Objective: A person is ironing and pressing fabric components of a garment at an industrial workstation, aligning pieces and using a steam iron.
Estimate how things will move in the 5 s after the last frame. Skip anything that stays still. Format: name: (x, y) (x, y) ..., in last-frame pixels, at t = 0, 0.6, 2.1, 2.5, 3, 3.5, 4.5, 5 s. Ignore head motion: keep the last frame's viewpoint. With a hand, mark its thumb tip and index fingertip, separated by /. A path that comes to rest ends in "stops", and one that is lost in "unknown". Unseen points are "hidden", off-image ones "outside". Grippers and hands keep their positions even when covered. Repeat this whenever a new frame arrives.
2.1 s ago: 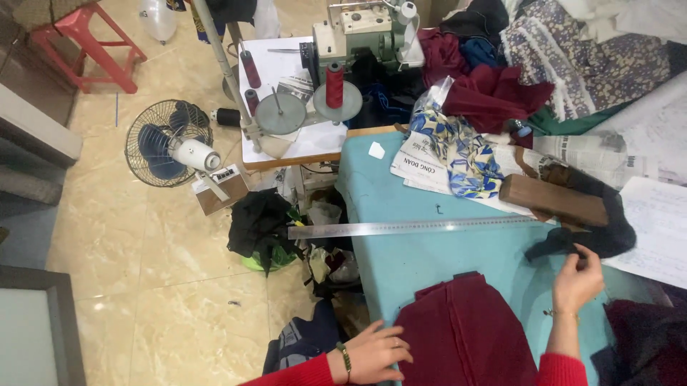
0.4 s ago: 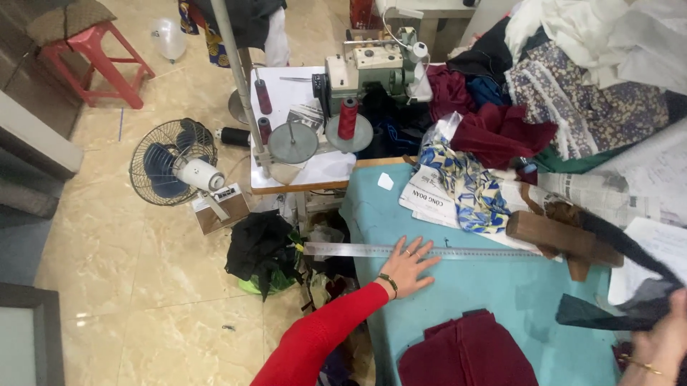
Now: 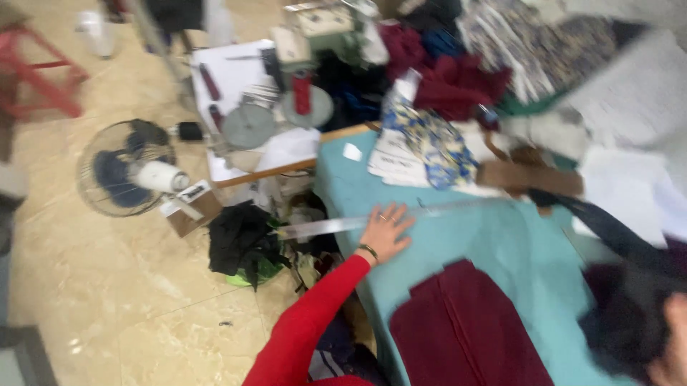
dark gray interfacing fabric strip: (606, 227) outside outside outside outside outside outside outside
left hand: (410, 240)/(414, 219) (429, 244)/(430, 229) (589, 350)/(589, 352) (605, 346)/(594, 346) (580, 330)/(582, 331) (598, 326)/(590, 328) (529, 297)/(528, 293) (528, 290)/(528, 287)
right hand: (665, 317)/(662, 307) outside outside outside outside outside outside outside

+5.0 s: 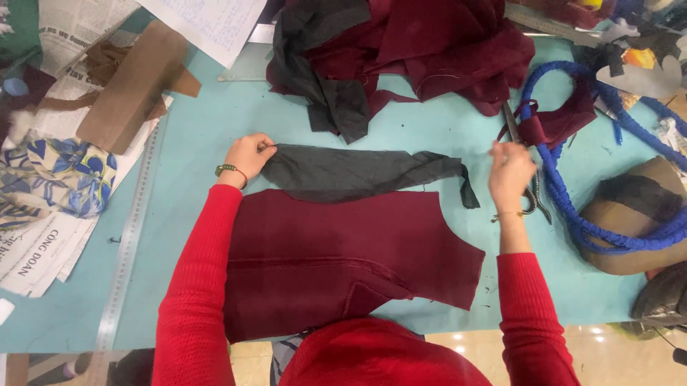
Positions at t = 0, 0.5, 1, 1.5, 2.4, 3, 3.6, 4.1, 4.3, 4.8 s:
dark gray interfacing fabric strip: (360, 173) (348, 157) (335, 130) (351, 156) (351, 218) (360, 220) (360, 217) (346, 223) stops
left hand: (275, 152)/(273, 149) (258, 136)/(258, 133) (225, 102)/(228, 101) (232, 169)/(234, 167) (230, 233)/(232, 232) (227, 230)/(231, 230) (224, 232)/(229, 231) (217, 240)/(227, 235) (216, 241)/(224, 238) (227, 219)/(213, 217)
right hand: (492, 146)/(494, 151) (439, 144)/(441, 143) (453, 137)/(452, 134) (481, 186)/(480, 181) (480, 259)/(472, 255) (501, 270)/(493, 266) (483, 264)/(492, 267) (482, 266)/(494, 262) stops

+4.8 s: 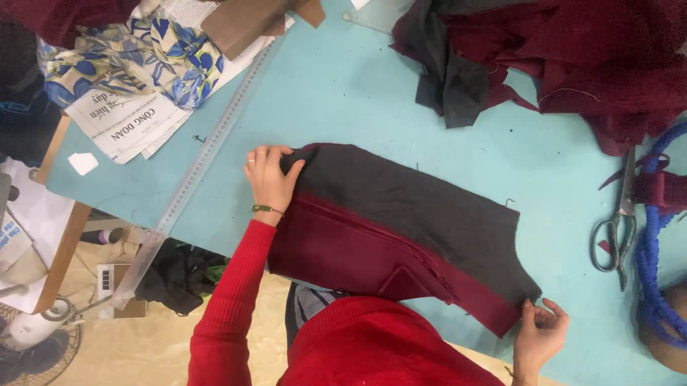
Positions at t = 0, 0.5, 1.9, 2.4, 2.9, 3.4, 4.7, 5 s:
left hand: (301, 161)/(290, 154) (301, 156)/(294, 149) (283, 162)/(293, 150) (351, 204)/(348, 195) (328, 190)/(311, 173) (370, 209)/(365, 178) (421, 226)/(432, 196) (410, 215)/(414, 182)
right hand: (530, 303)/(544, 302) (529, 305)/(544, 303) (546, 309)/(549, 306) (468, 239)/(479, 223) (472, 224)/(489, 209) (476, 235)/(494, 218) (494, 275)/(521, 262) (462, 239)/(482, 217)

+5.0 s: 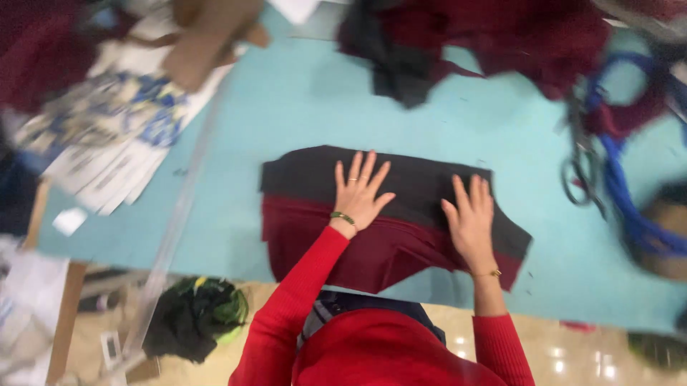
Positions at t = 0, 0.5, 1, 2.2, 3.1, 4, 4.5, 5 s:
blue floral cloth: (110, 109) (110, 109) (115, 110) (556, 55) (648, 58) (504, 105) (514, 115) (603, 95)
left hand: (392, 195)/(387, 163) (157, 153)/(148, 150) (108, 123)/(112, 129) outside outside (413, 33)/(416, 4) (483, 9)/outside (514, 7)/outside
right hand: (443, 204)/(456, 178) (475, 215)/(480, 219) (488, 236)/(491, 246) (645, 60)/(679, 34) outside (549, 178)/(547, 158) (541, 156)/(551, 134) outside

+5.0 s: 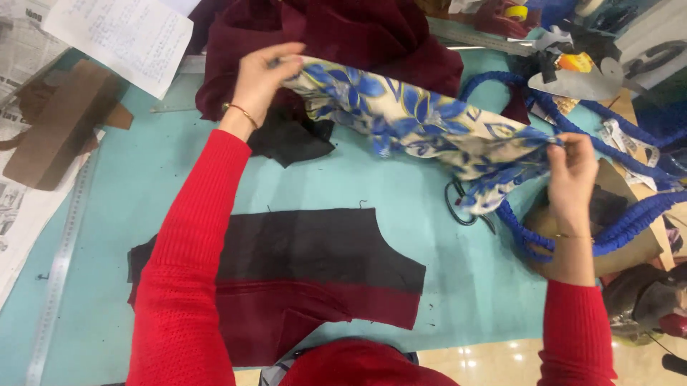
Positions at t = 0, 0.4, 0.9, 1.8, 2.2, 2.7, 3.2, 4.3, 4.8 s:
blue floral cloth: (424, 123) (447, 152) (482, 149) (419, 192) (409, 205) (398, 211) (395, 222) (379, 202) (379, 202)
steam iron with blue hose: (649, 300) (649, 300) (649, 300) (649, 300) (649, 300) (649, 300) (649, 300) (622, 318) (449, 276)
left hand: (301, 63)/(305, 47) (344, 83)/(339, 82) (365, 41)/(370, 53) (320, 129)/(318, 135) (306, 146)/(303, 151) (295, 165)/(290, 167) (288, 178)/(287, 183) (377, 295)/(378, 262) (375, 292)/(370, 260)
right hand: (552, 145)/(553, 142) (562, 182)/(572, 173) (626, 197)/(632, 201) (504, 308)/(504, 311) (486, 327)/(487, 328) (475, 340)/(479, 337) (448, 350)/(453, 346) (648, 316)/(658, 313) (437, 268)/(454, 235)

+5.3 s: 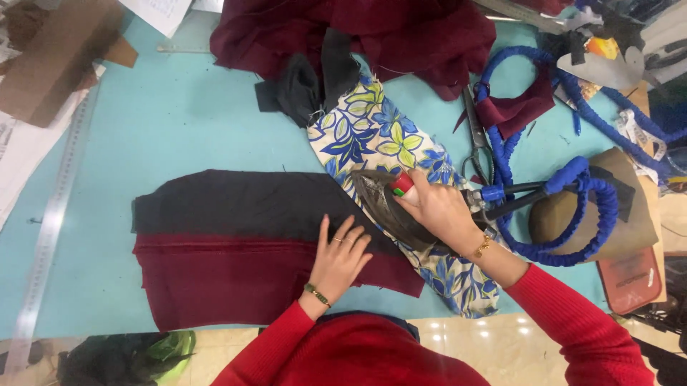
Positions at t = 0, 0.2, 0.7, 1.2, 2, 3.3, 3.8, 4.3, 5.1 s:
blue floral cloth: (392, 161) (392, 161) (392, 161) (392, 161) (392, 161) (392, 161) (392, 161) (392, 161) (401, 177)
steam iron with blue hose: (406, 206) (403, 205) (401, 199) (402, 198) (456, 231) (474, 249) (589, 329) (653, 292) (646, 291)
left hand: (374, 253)/(368, 236) (363, 235)/(357, 215) (358, 219)/(351, 195) (358, 219)/(351, 197) (359, 221)/(353, 198) (397, 264)/(399, 239) (394, 265)/(400, 238) (393, 266)/(400, 239) (378, 268)/(375, 240)
right hand: (399, 204)/(410, 177) (397, 205)/(410, 177) (399, 203)/(408, 182) (405, 203)/(413, 180) (448, 234)/(458, 215) (454, 235)/(467, 217) (590, 327)/(577, 309) (664, 296)/(660, 295) (471, 243)/(472, 240)

